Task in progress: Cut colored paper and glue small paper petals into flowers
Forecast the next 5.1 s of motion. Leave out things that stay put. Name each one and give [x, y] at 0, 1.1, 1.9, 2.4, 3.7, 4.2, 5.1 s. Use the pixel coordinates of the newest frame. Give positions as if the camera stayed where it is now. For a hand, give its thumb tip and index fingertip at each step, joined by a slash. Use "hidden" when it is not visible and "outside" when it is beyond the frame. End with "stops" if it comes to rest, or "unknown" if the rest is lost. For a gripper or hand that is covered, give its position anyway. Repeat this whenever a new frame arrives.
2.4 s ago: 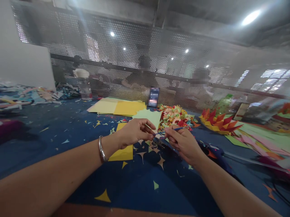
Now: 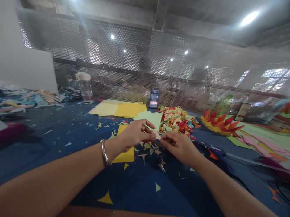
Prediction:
left hand: [157, 137]/[154, 129] [158, 142]/[155, 131] [158, 144]/[156, 134] [159, 144]/[157, 134] [159, 144]/[157, 131] [158, 144]/[157, 132] [161, 147]/[156, 129]
right hand: [161, 142]/[162, 146] [161, 141]/[159, 140] [161, 143]/[159, 141] [162, 143]/[162, 144] [162, 143]/[160, 140] [162, 143]/[160, 142] [161, 144]/[159, 143]

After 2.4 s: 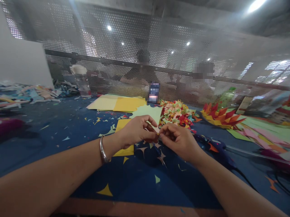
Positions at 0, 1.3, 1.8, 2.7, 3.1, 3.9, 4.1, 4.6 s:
thin stick with pink paper bud: [155, 130] [155, 128] [154, 129] [155, 130] [155, 129] [147, 133] [146, 133] [146, 131]
left hand: [158, 137]/[156, 127] [158, 138]/[157, 125] [157, 137]/[157, 125] [160, 140]/[155, 123] [157, 137]/[156, 124] [144, 130]/[146, 129] [146, 138]/[150, 135] [145, 135]/[150, 132]
right hand: [162, 136]/[161, 137] [161, 136]/[159, 134] [161, 136]/[159, 135] [160, 138]/[159, 137] [162, 136]/[160, 135] [158, 140]/[158, 141] [156, 147]/[154, 148] [157, 139]/[156, 141]

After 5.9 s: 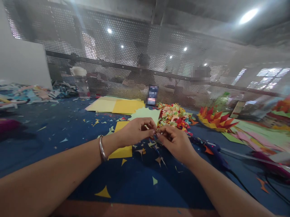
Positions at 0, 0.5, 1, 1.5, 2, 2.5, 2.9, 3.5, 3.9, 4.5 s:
thin stick with pink paper bud: [148, 128] [151, 130] [153, 127] [153, 128] [153, 130] [154, 132] [154, 135] [154, 134] [154, 135] [152, 130]
small green paper cutout: [155, 132] [157, 130] [156, 128] [156, 129] [156, 132] [157, 135] [158, 138] [157, 137] [156, 139] [155, 136]
left hand: [156, 133]/[155, 133] [158, 127]/[158, 126] [155, 127]/[154, 125] [155, 131]/[155, 127] [155, 135]/[156, 130] [155, 134]/[155, 132] [155, 138]/[156, 134] [156, 136]/[156, 135] [156, 138]/[156, 137] [154, 134]/[153, 129]

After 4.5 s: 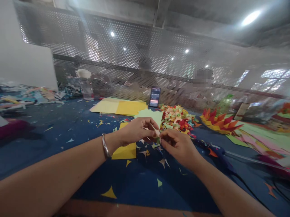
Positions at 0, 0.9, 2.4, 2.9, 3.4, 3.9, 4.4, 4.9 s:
small green paper cutout: [159, 138] [155, 146] hidden [160, 131] [160, 131] [159, 133] stops
left hand: [159, 136]/[157, 130] [155, 143]/[158, 137] [165, 123]/[169, 122] [158, 131]/[157, 128] [161, 128]/[158, 129] [161, 131]/[156, 130] [161, 132]/[156, 132] [162, 133]/[153, 132]
right hand: [162, 141]/[161, 143] [159, 149]/[155, 145] unknown

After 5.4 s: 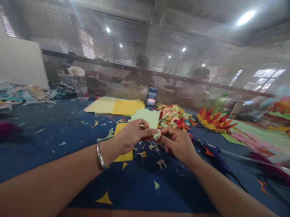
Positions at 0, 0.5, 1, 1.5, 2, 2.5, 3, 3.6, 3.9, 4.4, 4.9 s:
thin stick with pink paper bud: [153, 131] [148, 129] [145, 127] [146, 129] stops
small green paper cutout: [157, 136] [153, 133] [150, 131] [151, 133] stops
left hand: [158, 132]/[149, 129] [153, 131]/[147, 126] [150, 129]/[143, 125] [152, 133]/[146, 128] [151, 134]/[147, 128] [152, 133]/[148, 129] stops
right hand: [157, 137]/[159, 139] [154, 135]/[154, 135] [152, 132]/[152, 134] [154, 135]/[154, 136] [154, 135]/[152, 136] stops

